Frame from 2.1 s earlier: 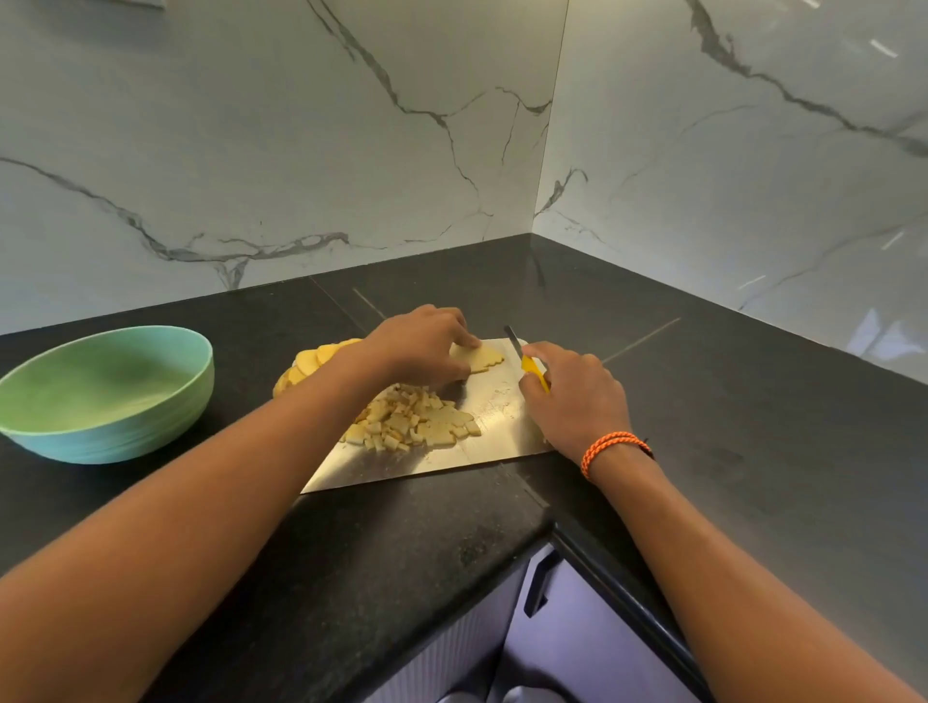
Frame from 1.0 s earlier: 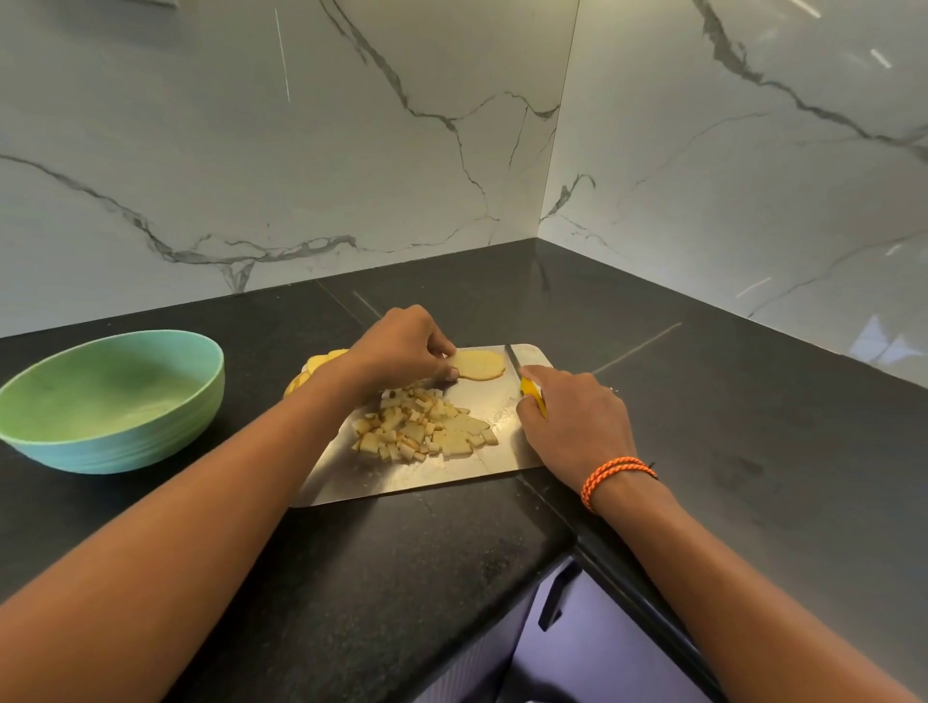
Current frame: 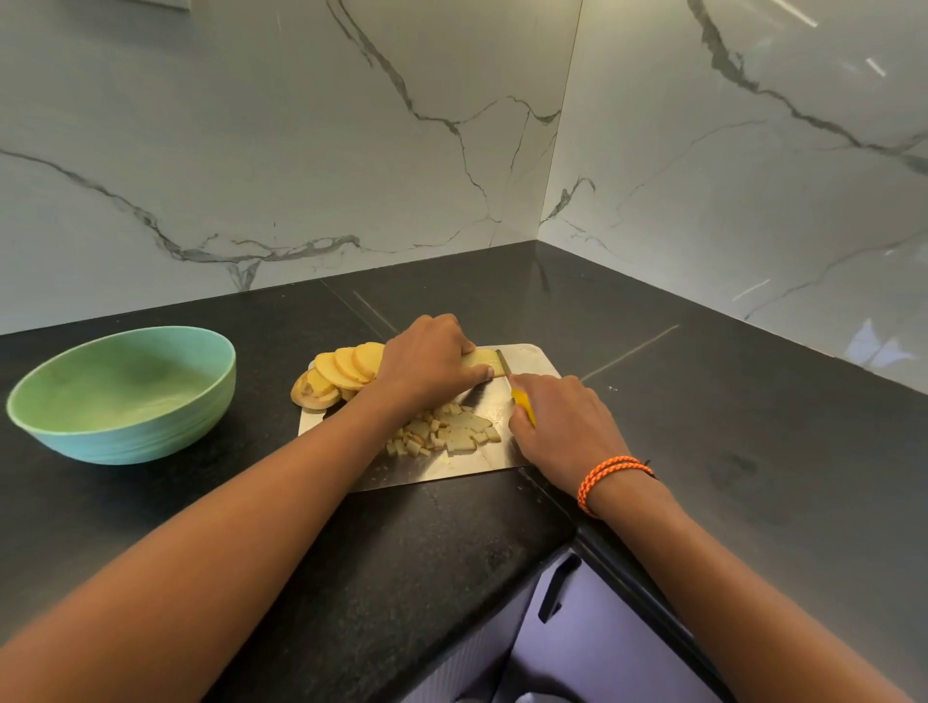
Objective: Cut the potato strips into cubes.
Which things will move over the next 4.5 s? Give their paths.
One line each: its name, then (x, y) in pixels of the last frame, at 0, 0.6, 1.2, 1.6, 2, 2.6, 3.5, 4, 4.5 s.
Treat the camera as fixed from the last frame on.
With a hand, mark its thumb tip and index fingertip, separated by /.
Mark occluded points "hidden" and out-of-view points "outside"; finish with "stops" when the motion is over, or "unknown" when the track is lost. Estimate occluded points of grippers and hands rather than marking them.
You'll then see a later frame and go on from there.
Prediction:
yellow-handled knife: (516, 390) (518, 372) (514, 389) (526, 395) (503, 372) (521, 414) (506, 394) (515, 383) (494, 382)
left hand: (495, 363)/(468, 346) (490, 360)/(464, 345) (488, 360)/(467, 353) (486, 360)/(464, 358) (487, 358)/(466, 346) (486, 358)/(468, 346) (480, 363)/(461, 366) stops
right hand: (519, 397)/(512, 381) (523, 386)/(517, 372) (518, 395)/(513, 379) (531, 405)/(523, 374) (507, 376)/(503, 352) (521, 421)/(515, 389) (508, 399)/(501, 370) (519, 394)/(513, 361) (494, 387)/(489, 362)

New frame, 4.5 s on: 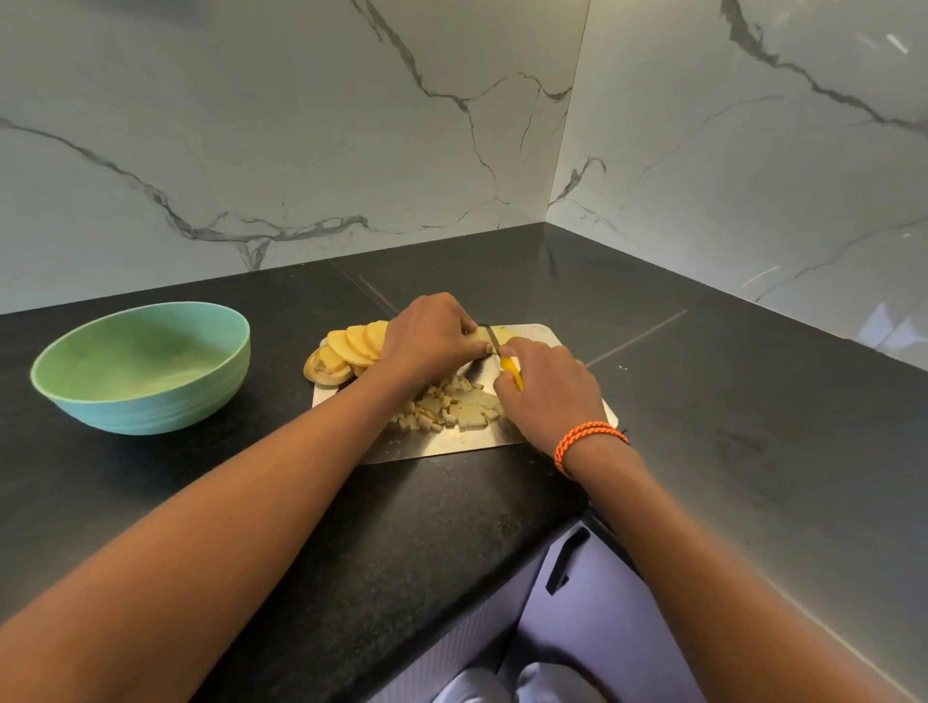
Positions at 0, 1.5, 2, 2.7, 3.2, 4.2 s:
yellow-handled knife: (505, 359) (530, 392) (490, 350) (515, 397) (488, 354) (555, 325)
potato slice cut into strips: (487, 339) (506, 350) (478, 335) (502, 353) (477, 339) (486, 359)
left hand: (487, 340)/(470, 345) (478, 340)/(467, 336) (461, 333)/(460, 330) (471, 333)/(462, 335) (455, 330)/(455, 331) (441, 322)/(458, 330)
right hand: (505, 364)/(500, 340) (532, 401)/(526, 370) (492, 359)/(488, 333) (516, 404)/(510, 371) (493, 363)/(484, 336) (561, 330)/(561, 327)

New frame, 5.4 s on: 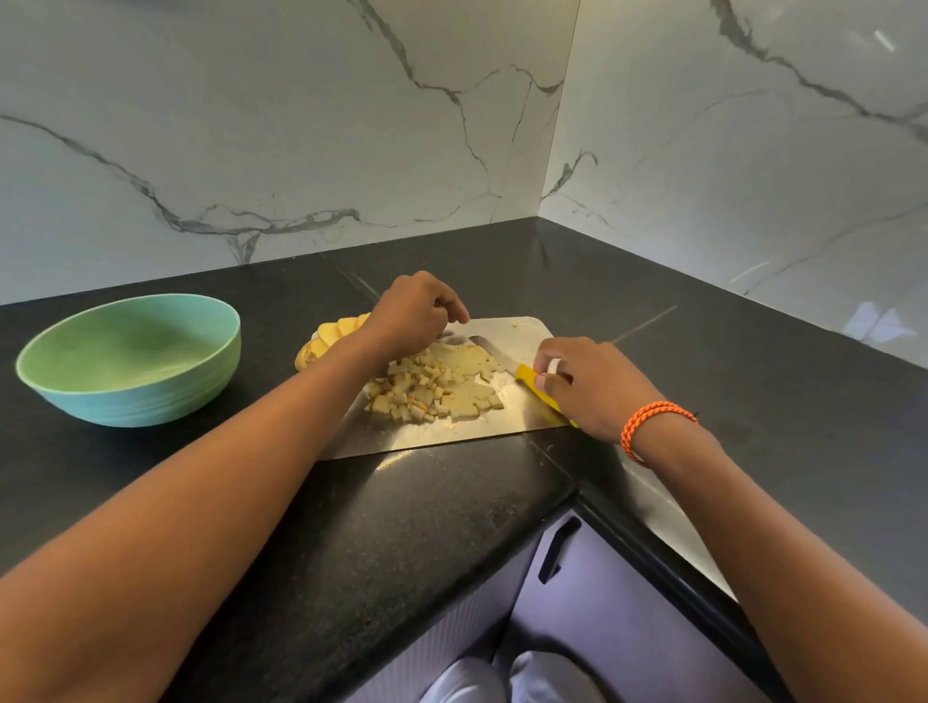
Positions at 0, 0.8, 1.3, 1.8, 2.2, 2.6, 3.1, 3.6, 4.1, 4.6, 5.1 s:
yellow-handled knife: (521, 371) (529, 362) (482, 352) (524, 342) (520, 342) (518, 344) (518, 346) stops
round potato slice: (367, 328) (367, 328) (367, 328) (367, 328) (389, 331) (385, 332) (386, 331) (383, 329) (401, 319) (434, 317) (442, 293)
left hand: (431, 309)/(463, 318) (426, 308)/(457, 319) (460, 321)/(467, 329) (417, 307)/(431, 302) (406, 351)/(407, 312) (387, 333)/(405, 323) (383, 352)/(403, 324) (399, 303)/(405, 320) (393, 330)/(401, 319) (421, 316)/(415, 313) (424, 285)/(427, 276)
right hand: (535, 374)/(537, 380) (543, 363)/(537, 367) (499, 352)/(494, 356) (547, 344)/(535, 344) (540, 344)/(533, 339) (539, 346)/(530, 342) stops

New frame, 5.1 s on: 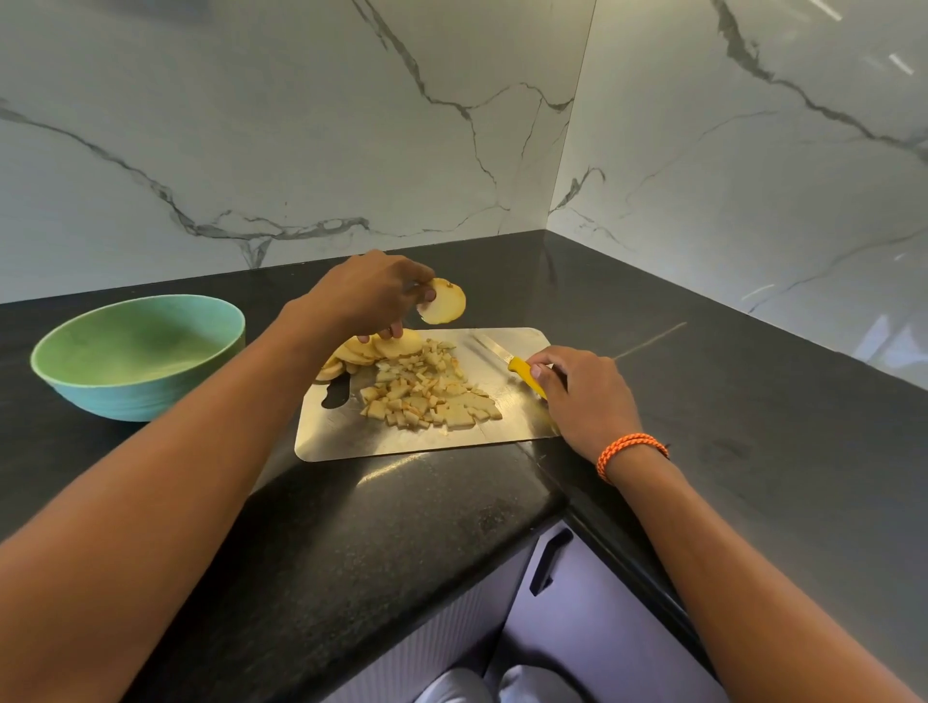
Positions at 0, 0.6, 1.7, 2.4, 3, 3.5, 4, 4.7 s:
yellow-handled knife: (515, 362) (537, 356) (526, 361) (527, 361) (525, 370) (544, 376) (519, 360) (534, 395)
round potato slice: (441, 302) (504, 352) (491, 347) stops
left hand: (426, 293)/(430, 284) (500, 333)/(486, 319) (496, 354)/(475, 340) (498, 349)/(481, 329) (504, 355)/(468, 345) stops
right hand: (536, 359)/(527, 358) (543, 357)/(549, 352) (535, 362)/(532, 343) (534, 358)/(531, 339) (532, 372)/(528, 362) (555, 383)/(548, 356) (526, 362)/(522, 343) (537, 394)/(535, 373)

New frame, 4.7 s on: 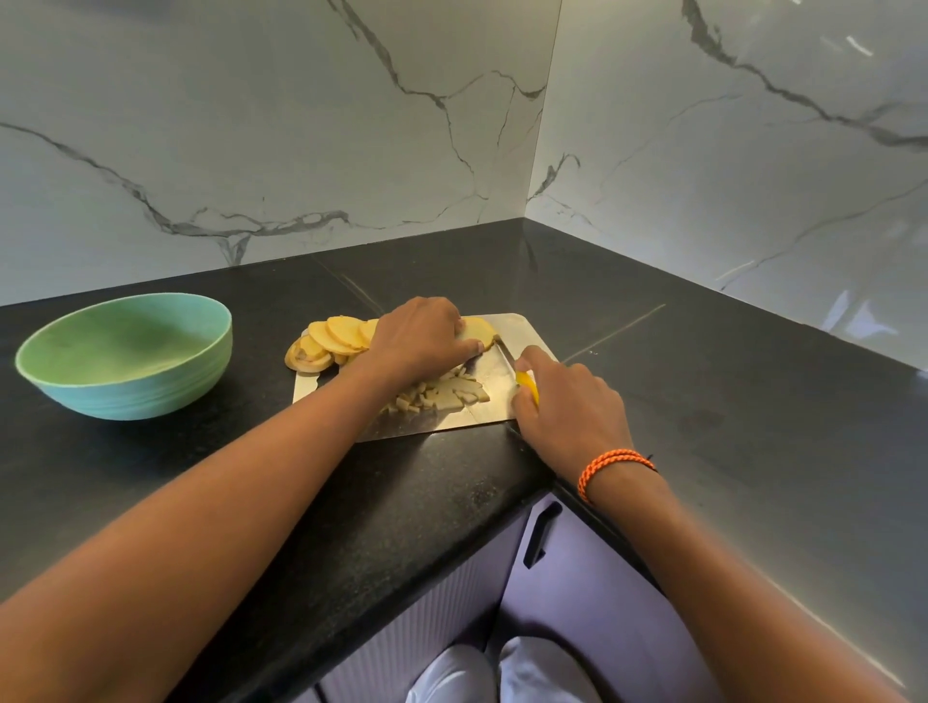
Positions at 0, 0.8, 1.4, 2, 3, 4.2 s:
yellow-handled knife: (519, 375) (494, 340) (512, 371) (496, 340) (515, 369) (485, 339)
right hand: (522, 374)/(519, 354) (500, 343)/(496, 331) (517, 376)/(512, 356) (504, 340)/(501, 321) (516, 371)/(515, 349) (486, 340)/(486, 329)

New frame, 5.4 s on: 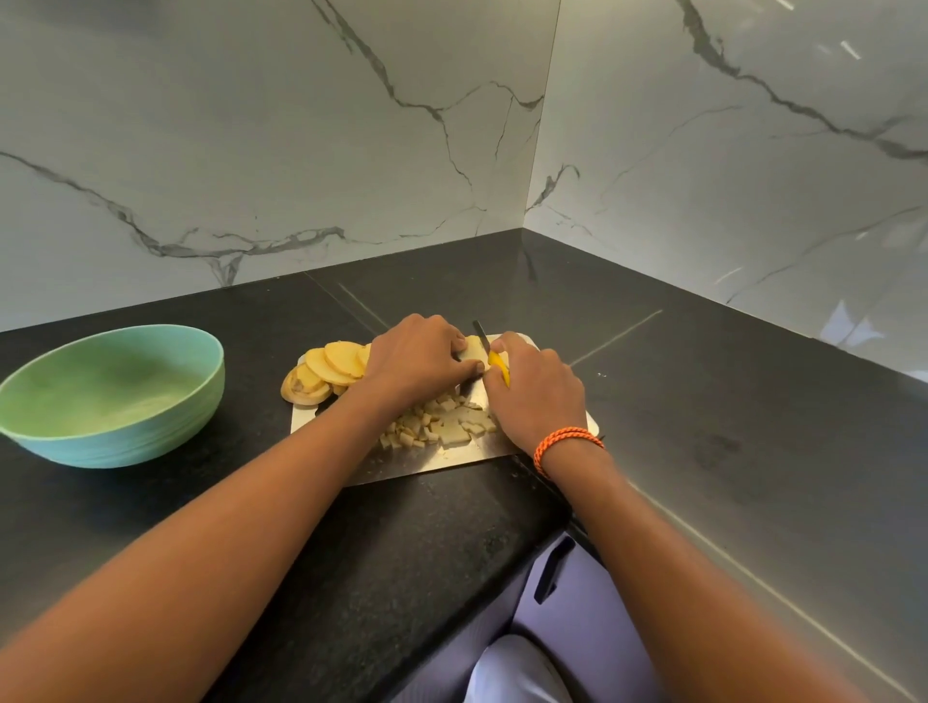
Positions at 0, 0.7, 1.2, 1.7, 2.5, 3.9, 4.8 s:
yellow-handled knife: (492, 355) (509, 401) (494, 364) (484, 363) (522, 396) (517, 398) (479, 375)
left hand: (484, 352)/(464, 341) (483, 357)/(460, 349) (477, 355)/(455, 362) (474, 356)/(452, 360) (475, 353)/(459, 354) (473, 355)/(460, 355) (457, 349)/(447, 358)
right hand: (493, 357)/(492, 339) (513, 407)/(509, 384) (500, 372)/(494, 348) (488, 361)/(487, 351) (530, 400)/(523, 374) (524, 402)/(519, 376) (477, 375)/(476, 364)

